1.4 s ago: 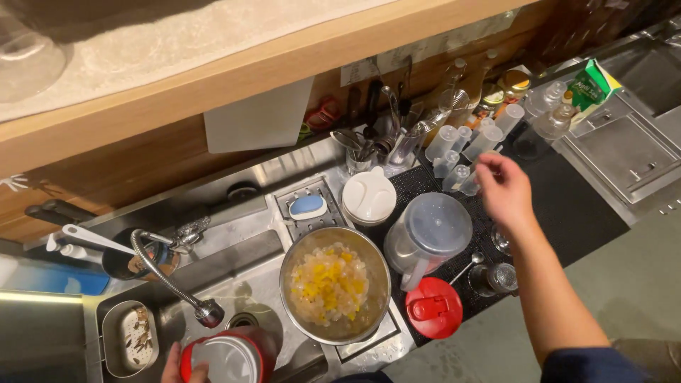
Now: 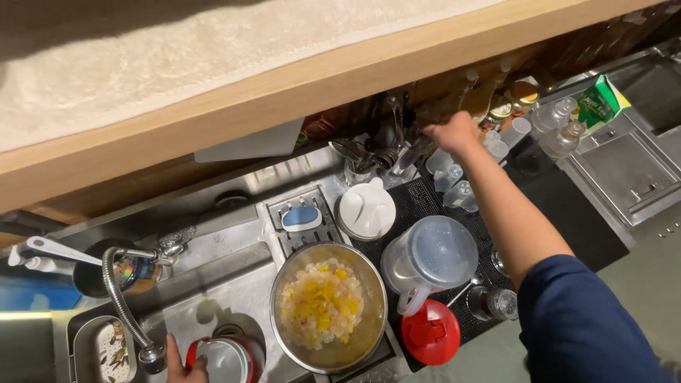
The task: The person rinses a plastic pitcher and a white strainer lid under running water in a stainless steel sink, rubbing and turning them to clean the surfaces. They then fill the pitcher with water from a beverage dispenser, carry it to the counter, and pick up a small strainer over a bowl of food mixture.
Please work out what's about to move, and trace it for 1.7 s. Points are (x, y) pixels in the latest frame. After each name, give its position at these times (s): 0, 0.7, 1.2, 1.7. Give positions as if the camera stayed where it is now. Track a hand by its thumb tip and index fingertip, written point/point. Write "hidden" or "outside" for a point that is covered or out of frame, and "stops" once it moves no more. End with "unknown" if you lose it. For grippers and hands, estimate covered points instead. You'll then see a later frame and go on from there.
red pitcher with white strainer lid: (226, 359) (240, 361) (245, 363) (248, 363)
small metal strainer: hidden (447, 123) (506, 102) (524, 148)
left hand: (203, 359)/(170, 337) (219, 354)/(179, 337) (224, 348)/(188, 342) (231, 342)/(200, 336)
right hand: (428, 128)/(445, 127) (463, 108)/(466, 115) (522, 99)/(512, 97) (538, 153)/(531, 148)

